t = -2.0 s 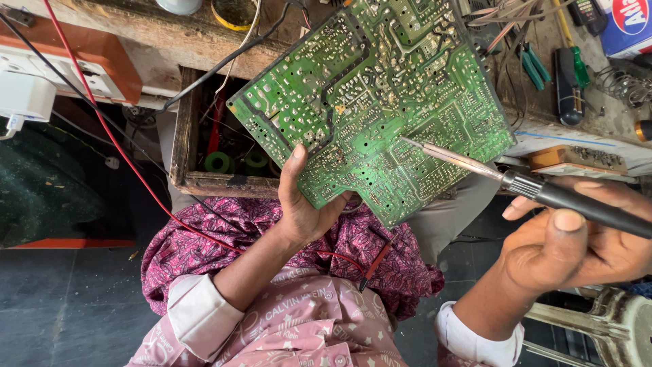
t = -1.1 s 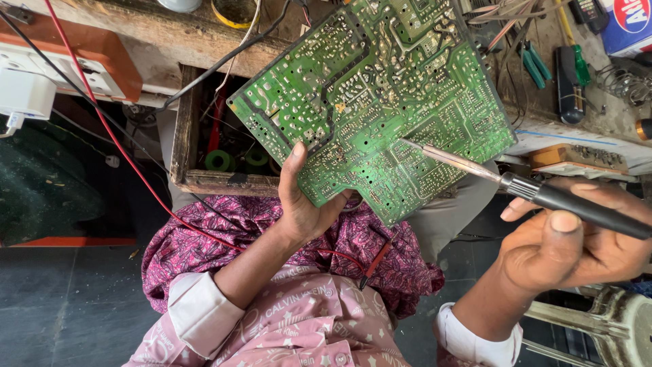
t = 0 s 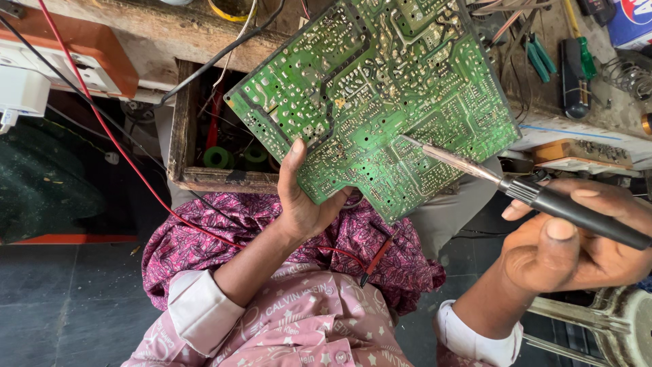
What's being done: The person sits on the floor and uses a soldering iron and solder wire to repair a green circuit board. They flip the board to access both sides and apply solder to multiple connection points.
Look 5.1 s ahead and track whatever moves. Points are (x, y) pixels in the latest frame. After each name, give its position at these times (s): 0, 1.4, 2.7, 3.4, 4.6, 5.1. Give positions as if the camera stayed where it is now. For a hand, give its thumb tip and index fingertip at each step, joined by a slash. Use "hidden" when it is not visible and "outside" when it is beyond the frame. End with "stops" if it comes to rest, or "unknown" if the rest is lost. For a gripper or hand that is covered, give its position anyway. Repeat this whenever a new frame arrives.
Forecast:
green circuit board: (378, 98) (378, 98) (379, 98) (378, 98) (348, 101) (347, 98)
black-handled soldering iron: (530, 194) (529, 193) (534, 192) (622, 189) (649, 179) outside
left hand: (295, 145)/(346, 130) (294, 145)/(345, 129) (294, 144)/(344, 132) (284, 147)/(336, 128) (270, 144)/(299, 109) (273, 142)/(302, 107)
right hand: (562, 211)/(594, 198) (565, 213)/(592, 198) (574, 211)/(602, 197) outside/(620, 225) (650, 197)/(651, 194) outside

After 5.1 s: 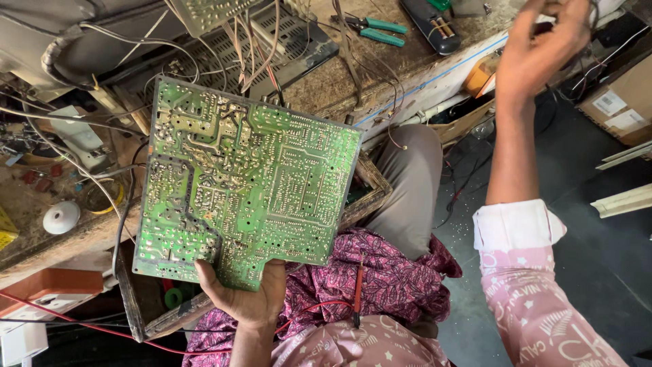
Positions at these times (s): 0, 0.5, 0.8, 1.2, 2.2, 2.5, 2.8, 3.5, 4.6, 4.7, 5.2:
green circuit board: (244, 183) (249, 179) (267, 169) (263, 173) (279, 178) (267, 163) (263, 159) (267, 158) (259, 161) stops
left hand: (197, 265)/(220, 213) (229, 267)/(222, 230) (240, 261)/(252, 227) (244, 243)/(270, 213) (282, 284)/(293, 275) (255, 273)/(263, 267) (264, 274)/(266, 268) (281, 283)/(277, 277) (299, 342)/(295, 322) (303, 340)/(300, 313) (315, 325)/(315, 309)

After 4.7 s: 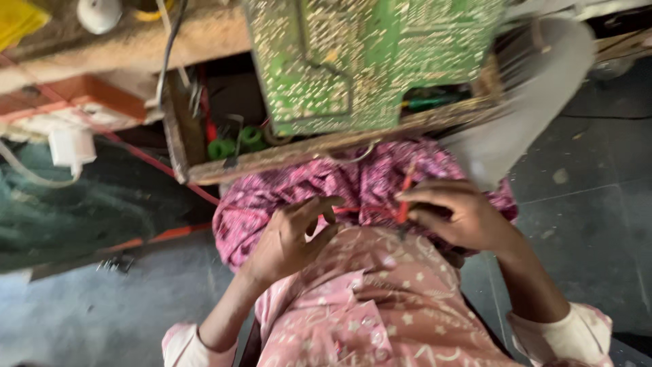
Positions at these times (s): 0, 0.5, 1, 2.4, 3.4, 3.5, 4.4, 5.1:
black-handled soldering iron: hidden hidden hidden (532, 39) (537, 47) (540, 48) (522, 86) (505, 108)
left hand: (333, 231)/(337, 206) (346, 221)/(349, 206) (351, 218)/(353, 207) (354, 197)/(356, 192) stops
right hand: (414, 213)/(404, 194) outside unknown

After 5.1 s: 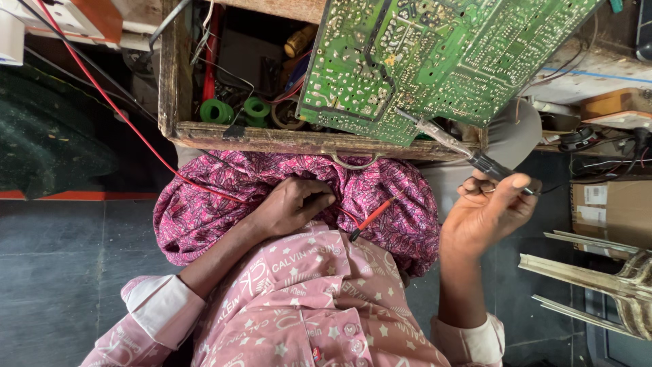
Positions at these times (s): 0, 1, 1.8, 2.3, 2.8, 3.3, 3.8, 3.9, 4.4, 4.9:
black-handled soldering iron: (479, 160) (491, 155) stops
right hand: (525, 183)/(510, 181) (540, 180)/(517, 180) (543, 181)/(526, 181) (539, 178)/(528, 178) (540, 176)/(527, 176) (538, 175)/(526, 178) (539, 175)/(527, 178) (537, 175)/(526, 178) (536, 175)/(525, 178) (530, 175)/(532, 169)

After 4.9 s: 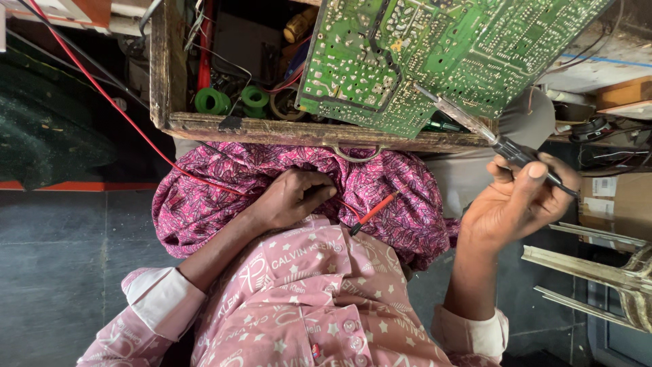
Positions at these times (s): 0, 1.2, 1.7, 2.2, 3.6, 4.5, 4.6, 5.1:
black-handled soldering iron: (502, 146) (543, 118) (547, 114) (549, 119) (548, 127) (537, 142) (535, 144) (544, 131)
right hand: (542, 169)/(543, 163) (602, 133)/(610, 129) (616, 124)/(597, 135) (628, 127)/(602, 130) (621, 144)/(598, 145) (574, 168)/(613, 153) (573, 169)/(613, 155) (586, 156)/(623, 139)

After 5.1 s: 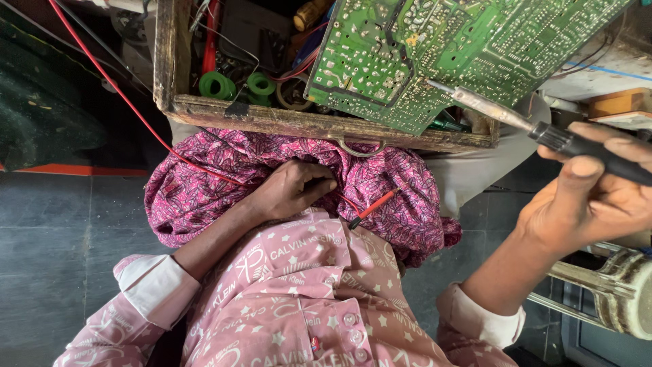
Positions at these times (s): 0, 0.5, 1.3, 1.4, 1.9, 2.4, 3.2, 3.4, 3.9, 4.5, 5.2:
black-handled soldering iron: (545, 135) (554, 128) (561, 114) (561, 114) (560, 116) (560, 108) (554, 86) (547, 96) (548, 105) (550, 100) (552, 96)
right hand: (585, 161)/(620, 146) (588, 159)/(613, 139) (604, 151)/(619, 131) (604, 148)/(619, 129) (601, 145)/(616, 125) (599, 139)/(616, 120) (600, 104)/(611, 93) (590, 113)/(607, 105) (592, 130)/(611, 115) (597, 123)/(615, 111) (597, 119)/(612, 113)

